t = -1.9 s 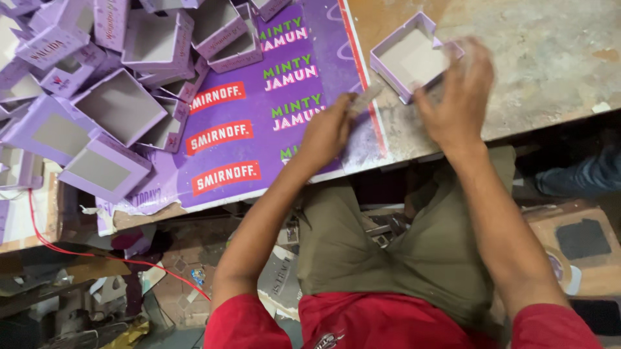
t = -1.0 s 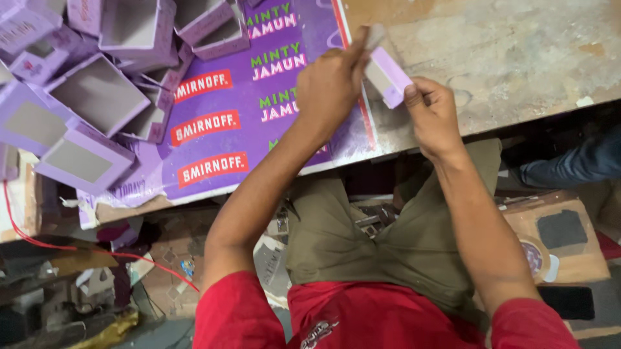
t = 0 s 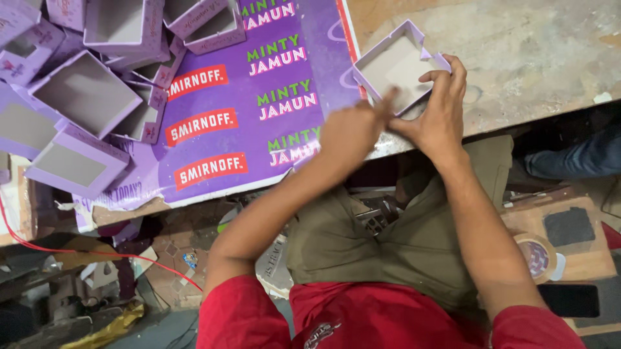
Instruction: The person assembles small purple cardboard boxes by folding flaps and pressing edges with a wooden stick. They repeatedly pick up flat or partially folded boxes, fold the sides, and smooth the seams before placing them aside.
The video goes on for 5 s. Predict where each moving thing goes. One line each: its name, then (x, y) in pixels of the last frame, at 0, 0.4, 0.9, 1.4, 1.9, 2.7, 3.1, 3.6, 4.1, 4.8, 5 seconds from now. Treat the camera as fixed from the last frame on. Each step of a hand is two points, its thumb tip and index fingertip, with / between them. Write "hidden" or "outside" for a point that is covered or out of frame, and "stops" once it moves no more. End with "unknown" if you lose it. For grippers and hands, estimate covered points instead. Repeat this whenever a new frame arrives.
flat wooden stick: (391, 103) (388, 96) (356, 56) (409, 116) (313, 59) (412, 34) (431, 108) (325, 37) (320, 31) (342, 47) (344, 50)
small purple cardboard box: (400, 69) (400, 70) (402, 70) (399, 70) (414, 64) (411, 86) (401, 75) (450, 56) (440, 49) (416, 45) (417, 50)
left hand: (382, 116)/(395, 89) (379, 106)/(383, 80) (346, 70)/(350, 43) (391, 130)/(403, 105) (310, 75)/(305, 52) (400, 40)/(410, 14) (419, 110)/(427, 90) (317, 45)/(312, 24) (315, 43)/(308, 22) (338, 55)/(328, 56) (340, 58)/(331, 61)
right hand: (388, 117)/(427, 79) (388, 115)/(429, 82) (386, 117)/(429, 86) (387, 115)/(430, 83) (399, 112)/(415, 108) (426, 108)/(403, 102) (417, 109)/(397, 109) (415, 102)/(421, 87) (411, 96)/(415, 86) (410, 100)/(410, 88) (412, 99)/(415, 83)

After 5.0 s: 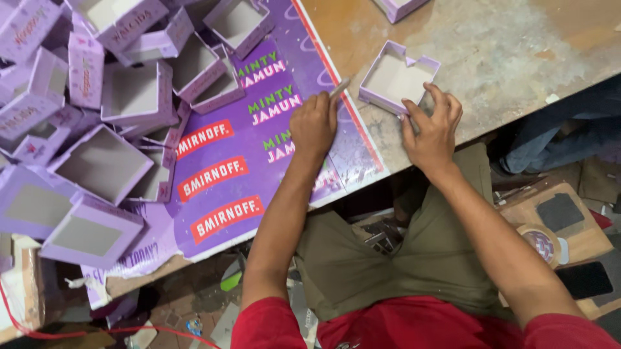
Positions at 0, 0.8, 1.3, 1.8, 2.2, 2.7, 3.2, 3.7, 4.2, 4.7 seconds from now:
flat wooden stick: (338, 90) (345, 96) (343, 89) (346, 99) (343, 99) (344, 87) (406, 117) (317, 98) (392, 114) (375, 116)
small purple cardboard box: (399, 80) (399, 73) (400, 73) (409, 75) (412, 77) (412, 103) (395, 117) (414, 108) (405, 112) (416, 107)
left hand: (335, 97)/(327, 101) (343, 103)/(334, 99) (337, 99)/(332, 93) (340, 107)/(334, 97) (339, 115)/(333, 102) (343, 100)/(337, 81) (400, 130)/(406, 111) (315, 111)/(308, 99) (395, 128)/(364, 116) (369, 135)/(366, 117)
right hand: (404, 120)/(403, 106) (403, 117)/(402, 107) (408, 118)/(406, 109) (411, 118)/(416, 103) (412, 117)/(420, 110) (431, 116)/(422, 115) (412, 142)/(394, 139) (390, 160)/(394, 137) (436, 122)/(435, 112) (425, 130)/(430, 105)

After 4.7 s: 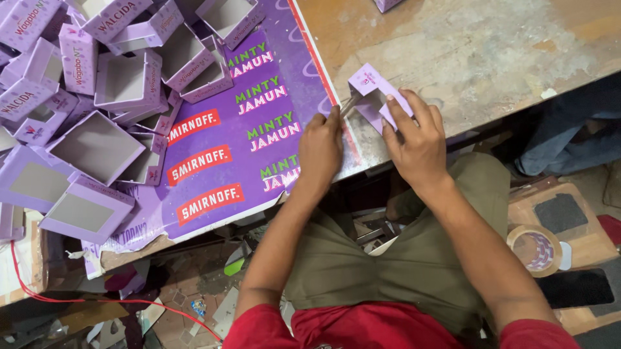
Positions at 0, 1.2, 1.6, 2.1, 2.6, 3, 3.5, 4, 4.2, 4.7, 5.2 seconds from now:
flat wooden stick: (346, 107) (386, 138) (342, 144) (352, 100) (314, 97) (302, 90) (293, 88) (292, 84) (292, 82) (294, 86) (306, 87)
small purple cardboard box: (379, 98) (381, 95) (387, 111) (385, 104) (384, 104) (337, 121) hidden hidden hidden hidden hidden
small purple cardboard box: (387, 3) (387, 3) (387, 3) (387, 3) (387, 3) (387, 3) (387, 3) outside outside (382, 63) (420, 60)
left hand: (339, 125)/(337, 106) (367, 151)/(372, 137) (337, 149)/(339, 137) (347, 114)/(348, 93) (311, 107)/(309, 89) (293, 107)/(290, 88) (290, 97)/(282, 89) (289, 93)/(280, 89) (291, 93)/(280, 89) (291, 94)/(281, 90) (300, 100)/(295, 93)
right hand: (389, 122)/(392, 97) (394, 116)/(396, 91) (387, 138)/(405, 108) (366, 146)/(376, 126) (371, 144)/(390, 124) (343, 147)/(347, 143) unknown

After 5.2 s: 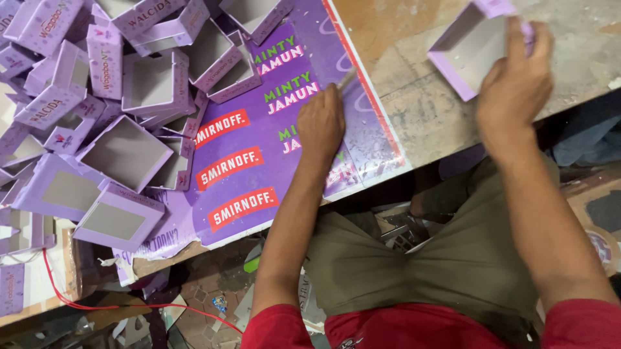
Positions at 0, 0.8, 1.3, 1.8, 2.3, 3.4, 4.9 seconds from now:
flat wooden stick: (345, 80) (372, 99) (360, 90) (392, 82) (412, 101) (340, 77) (373, 91)
small purple cardboard box: (477, 47) (463, 92) (456, 87) (422, 74) (418, 73) (423, 73) (419, 103)
left hand: (339, 95)/(333, 88) (362, 111)/(358, 99) (352, 106)/(349, 94) (377, 111)/(382, 82) (384, 127)/(406, 100) (339, 92)/(331, 70) (367, 102)/(369, 82)
right hand: (509, 63)/(515, 21) (449, 99)/(427, 114) (485, 97)/(499, 70) (428, 101)/(455, 69) (432, 94)/(455, 65) (423, 106)/(422, 101) (400, 151)/(449, 92)

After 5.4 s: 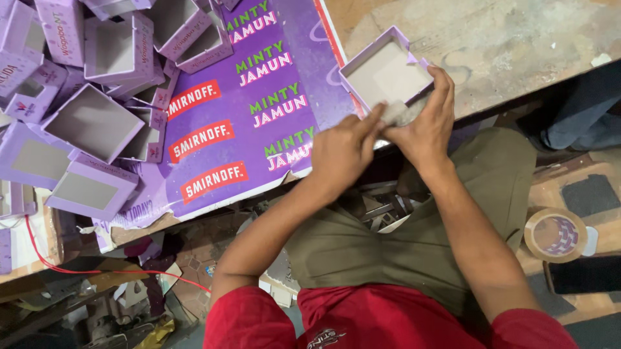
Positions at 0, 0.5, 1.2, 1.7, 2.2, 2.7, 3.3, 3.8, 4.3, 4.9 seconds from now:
flat wooden stick: (391, 113) (330, 60) (273, 118) (232, 120) (177, 119) (320, 32) (297, 19) (296, 20) (299, 20) (308, 26)
small purple cardboard box: (386, 76) (385, 76) (378, 85) (297, 102) hidden hidden (242, 17) stops
left hand: (378, 130)/(381, 107) (320, 75)/(319, 53) (292, 121)/(278, 104) (261, 134)/(263, 139) (132, 65)/(139, 75) (321, 57)/(305, 33) (301, 40)/(272, 6) (300, 40)/(282, 19) (300, 38)/(285, 19) (316, 41)/(301, 33)
right hand: (378, 119)/(432, 71) (374, 121)/(428, 71) (371, 127)/(424, 76) (342, 168)/(381, 98) (343, 156)/(379, 95) (343, 152)/(368, 99) (359, 110)/(362, 86) unknown

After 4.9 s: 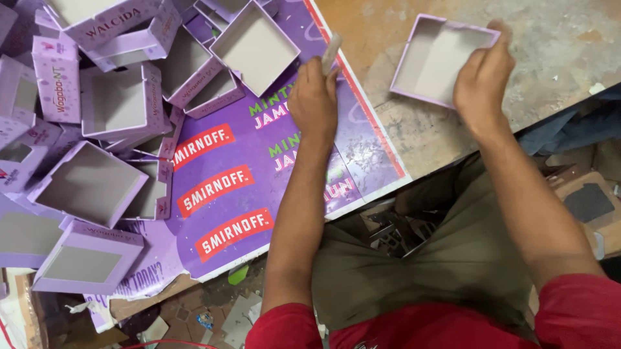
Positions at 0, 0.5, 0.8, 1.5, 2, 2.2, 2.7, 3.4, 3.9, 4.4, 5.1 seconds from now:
flat wooden stick: (330, 53) (404, 90) (395, 63) (399, 57) (428, 91) (423, 89) (391, 57) (385, 63) (380, 68) (366, 80) (389, 65)
small purple cardboard box: (442, 62) (437, 58) (437, 56) (441, 53) (431, 60) (428, 59) (430, 58) (427, 58) (423, 65) (437, 55) (408, 128)
left hand: (339, 68)/(323, 61) (385, 104)/(390, 84) (382, 82)/(382, 65) (383, 74)/(380, 66) (420, 110)/(424, 102) (409, 104)/(421, 87) (377, 79)/(387, 53) (401, 111)/(403, 99) (371, 87)/(384, 60) (356, 106)/(358, 82) (370, 91)/(372, 70)
right hand: (481, 56)/(483, 32) (449, 77)/(464, 52) (440, 85)/(461, 55) (439, 85)/(462, 56) (435, 85)/(457, 62) (436, 85)/(455, 61) (436, 88)/(455, 62) (431, 83)/(452, 60) (435, 86)/(450, 63) (438, 83)/(470, 47) (428, 117)/(422, 99)

